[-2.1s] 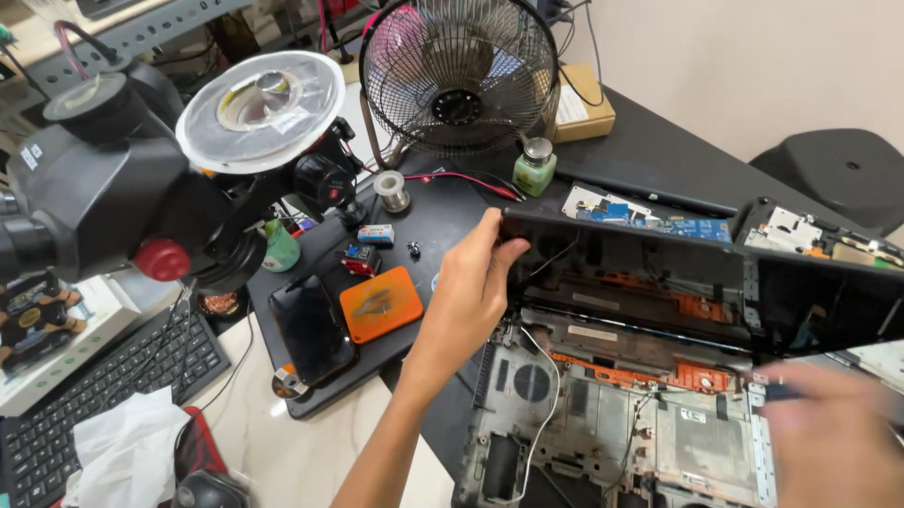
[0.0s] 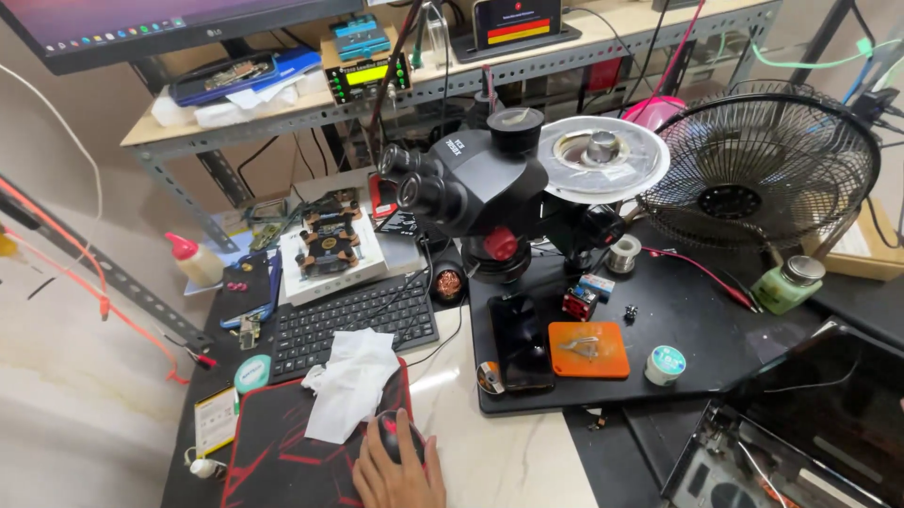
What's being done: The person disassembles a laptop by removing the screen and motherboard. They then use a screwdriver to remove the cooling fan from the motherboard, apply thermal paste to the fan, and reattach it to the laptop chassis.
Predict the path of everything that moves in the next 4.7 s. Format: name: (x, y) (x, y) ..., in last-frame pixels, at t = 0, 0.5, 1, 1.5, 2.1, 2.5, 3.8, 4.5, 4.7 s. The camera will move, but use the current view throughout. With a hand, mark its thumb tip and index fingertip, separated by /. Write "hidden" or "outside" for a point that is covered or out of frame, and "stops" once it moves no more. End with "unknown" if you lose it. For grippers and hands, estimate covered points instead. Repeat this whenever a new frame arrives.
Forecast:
black laptop screen: (833, 402) (833, 402) (854, 398) outside outside outside outside outside outside
laptop bottom chassis with orange strip: (756, 480) (756, 480) (756, 480) (756, 480) (756, 480) (756, 480) (756, 480) (756, 480) outside
black computer mouse: (394, 437) (399, 438) (398, 439) (425, 436) hidden hidden hidden hidden hidden
left hand: (432, 440)/(399, 413) (428, 444)/(394, 410) (428, 439)/(384, 406) (568, 432)/(549, 372) (713, 364)/(712, 356) (809, 310)/(810, 303) outside outside/(868, 463) outside/(847, 466)

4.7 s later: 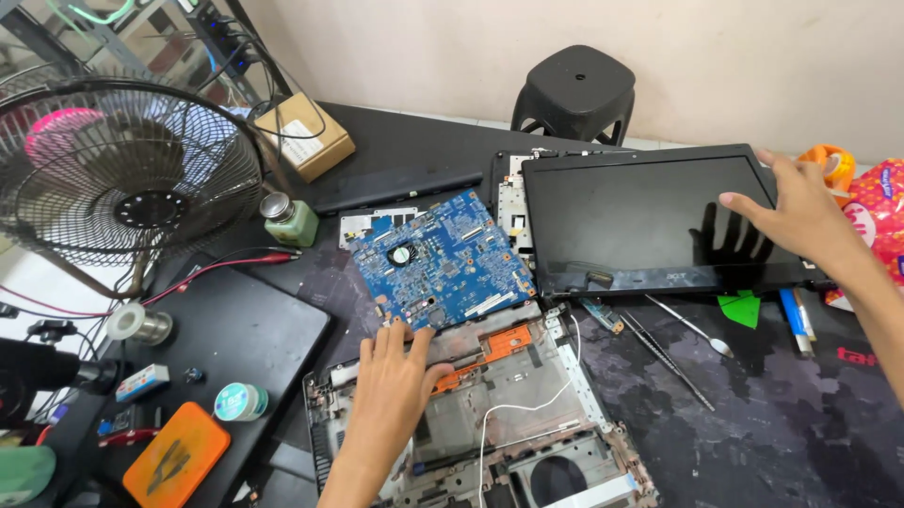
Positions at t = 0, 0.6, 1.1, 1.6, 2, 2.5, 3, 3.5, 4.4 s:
laptop bottom chassis with orange strip: (473, 423) (491, 432) (489, 437) (492, 443) (483, 444) (431, 481) (356, 503) outside (513, 426)
blue-handled screwdriver: (455, 461) (455, 461) (455, 461) outside (562, 422) (718, 301) (682, 365) (588, 422) (670, 335)
left hand: (449, 367)/(426, 335) (454, 379)/(427, 337) (444, 420)/(418, 370) (449, 408)/(419, 360) (453, 411)/(420, 363) (418, 429)/(376, 404) (251, 503)/(224, 496) outside/(193, 503) (392, 335)/(343, 351)
right hand: (723, 204)/(762, 158) (572, 432)/(548, 416) (489, 502)/(481, 491) outside outside (707, 317)/(720, 342) (635, 369)/(620, 374) (595, 412)/(545, 365) (626, 349)/(591, 311)

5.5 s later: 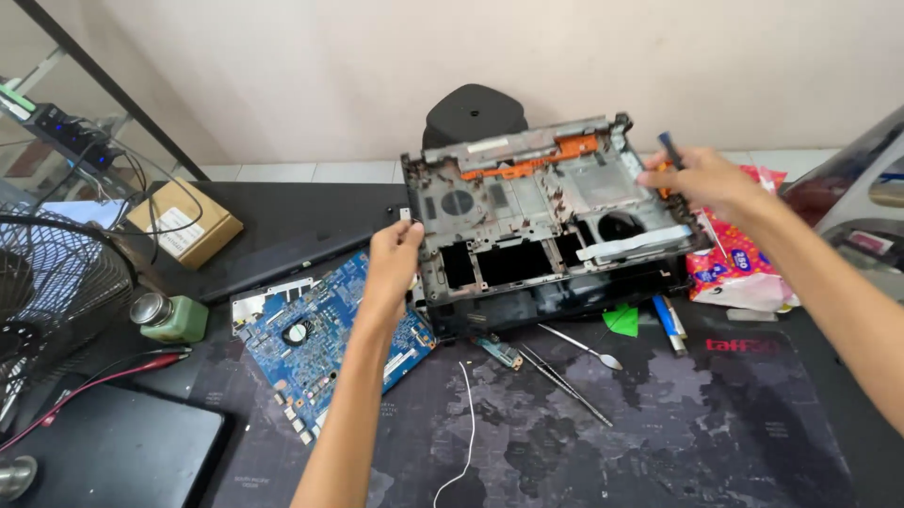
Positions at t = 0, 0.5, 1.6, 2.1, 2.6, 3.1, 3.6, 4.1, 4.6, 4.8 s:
laptop bottom chassis with orange strip: (544, 212) (537, 228) (544, 238) stops
blue motherboard with cooling fan: (328, 343) (328, 343) (328, 343) (354, 332) (340, 359) (268, 407) outside outside outside outside
blue-handled screwdriver: (685, 176) (648, 184) (573, 385) hidden hidden hidden hidden hidden hidden hidden
left hand: (420, 226)/(427, 229) (435, 252)/(420, 240) (321, 343)/(273, 322) (307, 333)/(308, 323) (311, 340)/(301, 333) (212, 428)/(190, 414) (189, 493)/(226, 474) outside outside outside
right hand: (641, 180)/(644, 176) (625, 206)/(641, 197) (582, 416)/(584, 358) (569, 377)/(570, 329) (446, 374)/(437, 337) (375, 307)/(355, 297) (326, 443)/(319, 406) (339, 507)/(326, 470) outside outside

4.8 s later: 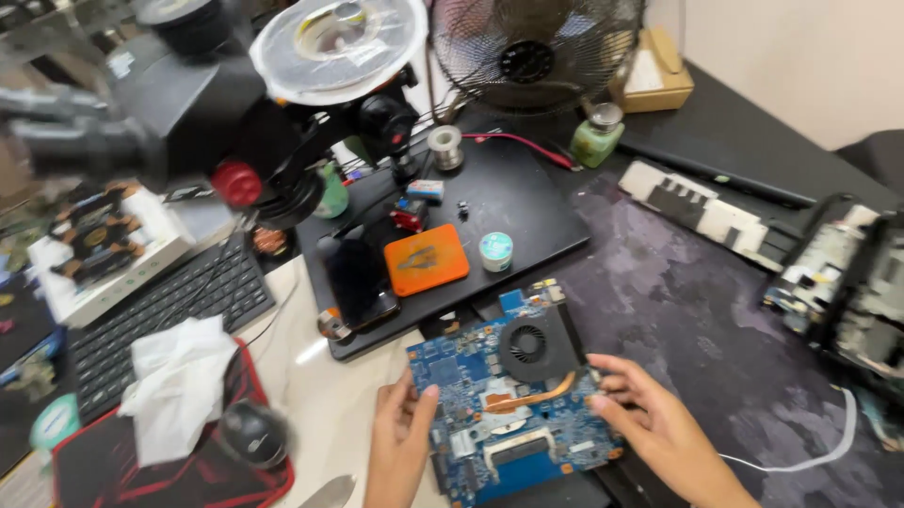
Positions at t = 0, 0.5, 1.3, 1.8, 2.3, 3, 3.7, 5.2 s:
blue-handled screwdriver: hidden outside outside outside outside (591, 288) (490, 361) (510, 357)
thin white cable: (808, 463) (808, 463) (808, 463) outside outside hidden hidden hidden
black computer mouse: (254, 433) (254, 433) (254, 433) (254, 433) (254, 433) (254, 433) (254, 433) (236, 430)
left hand: (432, 393)/(423, 368) (462, 411)/(428, 367) (766, 470)/(772, 427) outside/(843, 481) (750, 466)/(760, 443) (444, 385)/(418, 339) (366, 393)/(342, 372) (278, 408)/(228, 401)
right hand: (596, 401)/(589, 361) (597, 422)/(603, 357) outside outside outside (573, 309)/(588, 253) (521, 373)/(540, 330) (529, 352)/(551, 310)

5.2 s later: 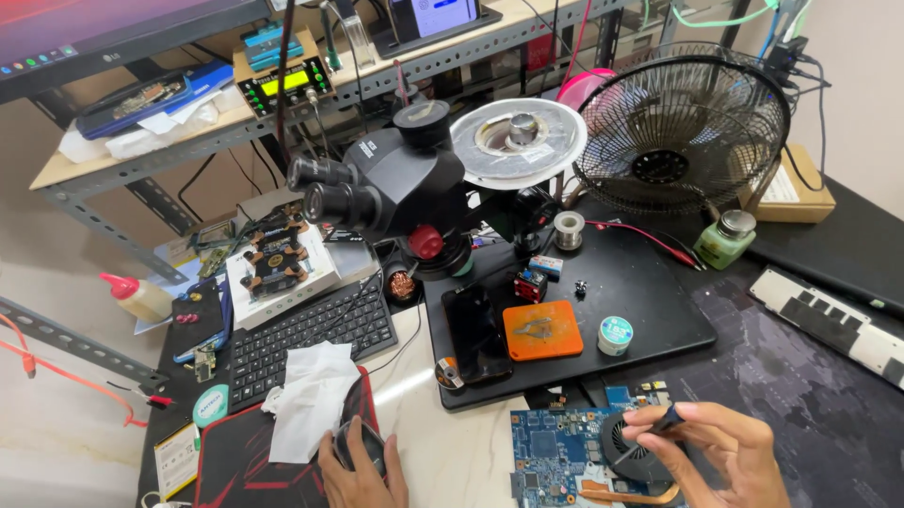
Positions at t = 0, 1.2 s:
blue-handled screwdriver: (650, 435) (705, 417)
left hand: (391, 437)/(354, 419) (534, 473)/(541, 440)
right hand: (653, 439)/(686, 399) (689, 426)/(700, 407)

